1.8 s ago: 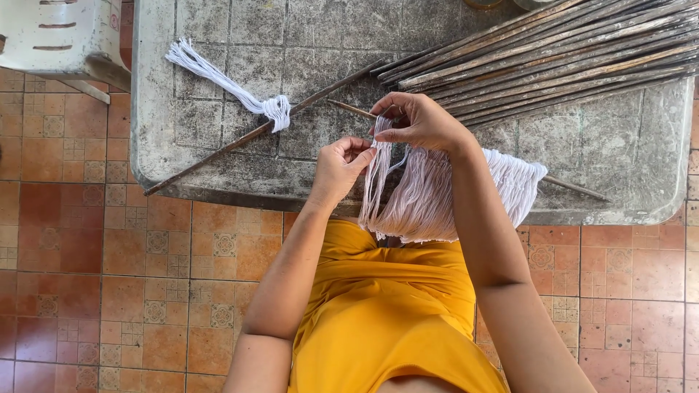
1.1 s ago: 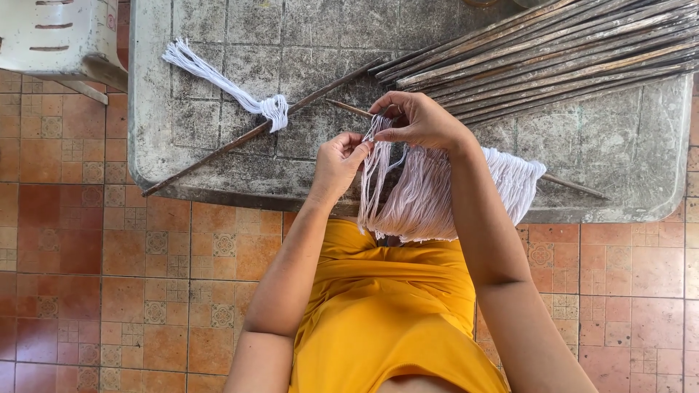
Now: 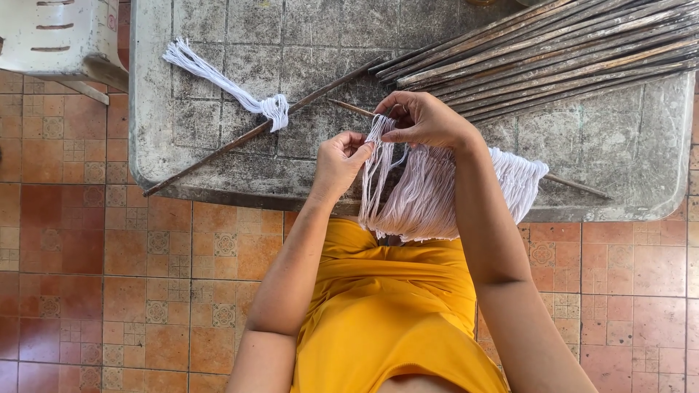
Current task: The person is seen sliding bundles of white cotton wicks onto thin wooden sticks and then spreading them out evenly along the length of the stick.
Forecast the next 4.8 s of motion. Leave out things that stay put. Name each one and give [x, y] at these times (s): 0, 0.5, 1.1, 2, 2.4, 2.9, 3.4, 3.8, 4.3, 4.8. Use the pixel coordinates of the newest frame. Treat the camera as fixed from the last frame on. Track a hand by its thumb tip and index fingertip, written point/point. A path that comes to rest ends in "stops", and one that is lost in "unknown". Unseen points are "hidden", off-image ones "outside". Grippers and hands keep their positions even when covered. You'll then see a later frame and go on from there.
wooden stick loaded with white wicks: [453, 182] [456, 183] [457, 183] [457, 184] [457, 184] [458, 184] [458, 184] [458, 184] [458, 189] [468, 188]
small bundle of white wicks: [375, 172] [374, 173] [373, 173] [374, 174] [373, 174] [374, 174] [374, 174] [373, 174] [376, 177] [369, 189]
left hand: [373, 146]/[371, 142] [371, 151]/[369, 140] [374, 151]/[370, 147] [388, 151]/[378, 154] [381, 149]/[376, 158] [382, 151]/[378, 152] [380, 149]/[376, 152] [387, 154]/[379, 157] [387, 149]/[386, 152] [336, 299]/[324, 299]
right hand: [385, 141]/[380, 116] [384, 143]/[380, 116] [387, 141]/[383, 115] [389, 144]/[382, 115] [393, 144]/[381, 117] [391, 143]/[381, 117] [393, 139]/[382, 114] [393, 139]/[383, 115] [403, 142]/[398, 119] [400, 141]/[395, 135]

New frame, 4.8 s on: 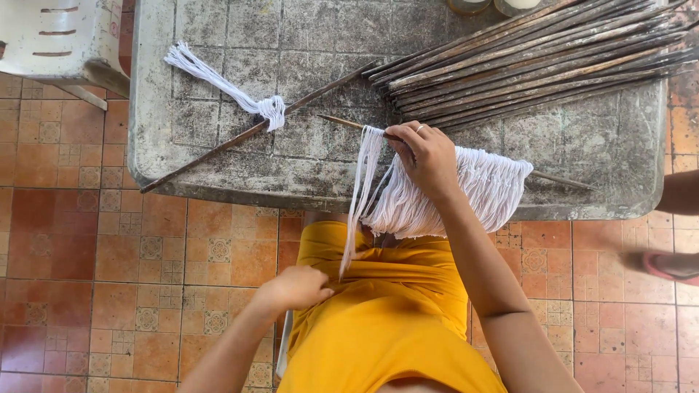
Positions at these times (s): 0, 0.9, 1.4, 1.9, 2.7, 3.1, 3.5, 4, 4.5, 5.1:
wooden stick loaded with white wicks: [457, 183] [437, 187] [439, 188] [442, 188] [443, 189] [444, 189] [445, 189] [445, 189] [447, 190] [453, 194]
left hand: [330, 294]/[318, 296] [360, 158]/[355, 152] [355, 160]/[353, 157] [365, 162]/[354, 157] [365, 160]/[362, 155] [365, 164]/[359, 157] [366, 157]/[363, 157] [371, 158]/[368, 158] [373, 159]/[370, 155] [376, 166]/[363, 163]
right hand: [391, 139]/[386, 133] [365, 146]/[359, 123] [367, 147]/[362, 125] [367, 148]/[361, 123] [371, 148]/[364, 123] [372, 149]/[367, 122] [374, 152]/[368, 125] [375, 151]/[369, 124] [376, 151]/[369, 124] [392, 155]/[389, 134]

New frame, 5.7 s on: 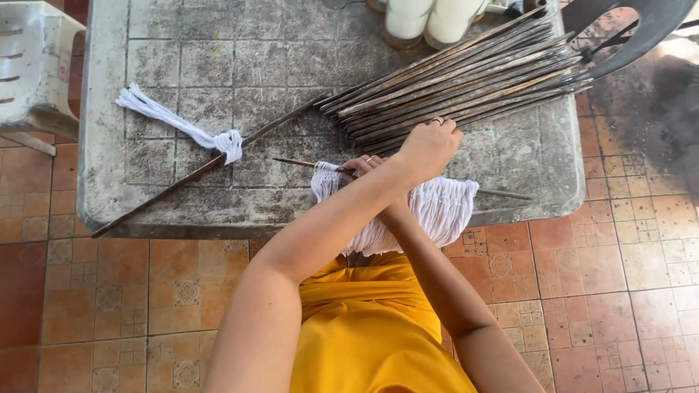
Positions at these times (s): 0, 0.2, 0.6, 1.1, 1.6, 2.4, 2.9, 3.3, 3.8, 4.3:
thin wooden stick: hidden hidden [489, 123] [480, 133] [530, 66] [143, 220] [137, 208] [138, 206] [120, 204] [148, 199]
small bundle of white wicks: [324, 183] [327, 184] [331, 197] [330, 184] [325, 188] [317, 196] stops
left hand: [443, 155]/[447, 144] [448, 145]/[453, 135] [483, 137]/[487, 125] [447, 145]/[452, 136] [532, 94]/[517, 78] [210, 205]/[226, 194] [220, 191]/[225, 187] [225, 191]/[232, 187] [205, 189]/[214, 185] [234, 190]/[241, 186]
right hand: [356, 178]/[356, 168] [349, 178]/[350, 166] [350, 176]/[351, 170] [348, 179]/[351, 172] [347, 169]/[351, 164] [342, 167]/[338, 160] stops

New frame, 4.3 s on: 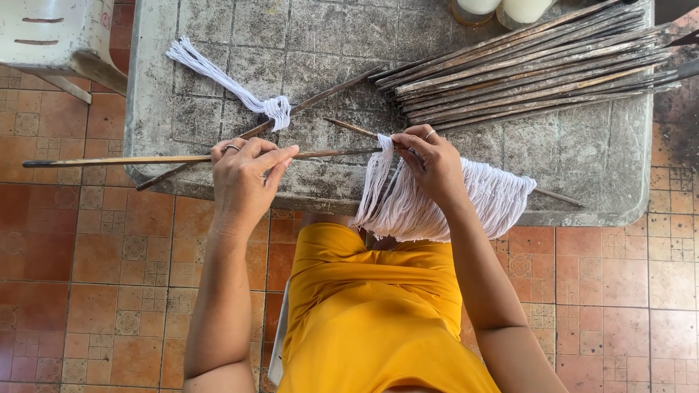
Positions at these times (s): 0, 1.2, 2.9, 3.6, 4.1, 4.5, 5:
thin wooden stick: [208, 158] [194, 199] [240, 137] [262, 138] stops
small bundle of white wicks: [374, 180] [255, 156] [250, 80] [257, 76] stops
left hand: [287, 159]/[295, 156] [234, 165]/[231, 111] [286, 131]/[281, 118] [420, 170]/[417, 163] [398, 137]/[396, 132] [400, 150]/[398, 149] [407, 155]/[400, 153]
right hand: [397, 149]/[394, 139] [366, 148]/[386, 105] unknown

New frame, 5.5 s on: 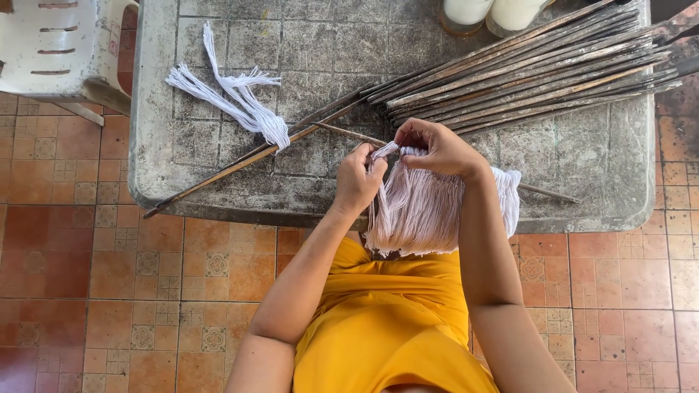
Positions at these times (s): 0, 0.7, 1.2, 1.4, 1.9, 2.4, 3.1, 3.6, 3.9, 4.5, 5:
left hand: [385, 162]/[385, 163] [382, 167]/[382, 159] [391, 170]/[383, 171] [384, 162]/[378, 160] [391, 166]/[375, 141] [370, 235]/[384, 248] [377, 183]/[367, 162] [367, 178]/[364, 169] [364, 175]/[364, 171] [367, 174]/[364, 169] [374, 175]/[369, 172]
right hand: [402, 162]/[394, 141] [391, 163]/[389, 150] [390, 164]/[384, 146] [400, 168]/[392, 150] [404, 169]/[397, 150] [391, 159]/[378, 143] [364, 156]/[363, 143] [371, 164]/[365, 144] [371, 163]/[366, 144] stops

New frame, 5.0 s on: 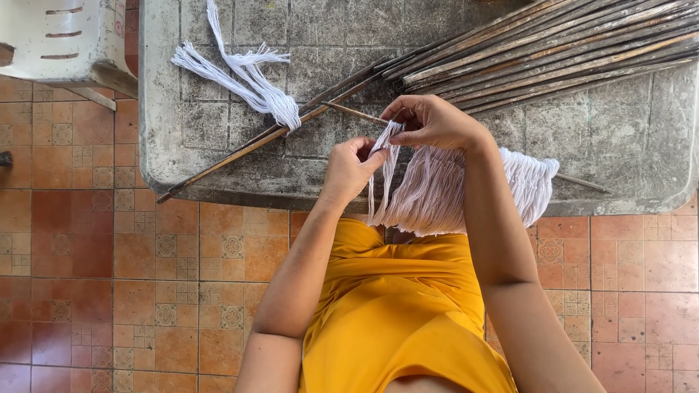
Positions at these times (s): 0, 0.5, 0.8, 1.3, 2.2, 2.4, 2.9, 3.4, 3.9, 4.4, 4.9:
wooden stick loaded with white wicks: [463, 182] [464, 182] [465, 183] [466, 183] [467, 183] [467, 184] [468, 185] [469, 184] [471, 184] [474, 184] [484, 189]
left hand: [389, 156]/[384, 153] [392, 153]/[384, 147] [390, 154]/[387, 153] [390, 152]/[387, 150] [387, 149]/[382, 149] [387, 155]/[381, 148] [389, 154]/[384, 154] [400, 156]/[389, 159] [396, 157]/[388, 160] [419, 146]/[412, 140] [533, 116]/[538, 99]
right hand: [391, 143]/[386, 122] [393, 141]/[389, 120] [394, 142]/[390, 120] [393, 143]/[388, 120] [398, 144]/[393, 121] [396, 143]/[392, 121] [399, 144]/[394, 120] [397, 143]/[392, 120] [402, 145]/[397, 119] [412, 149]/[409, 139] [406, 150]/[404, 135]

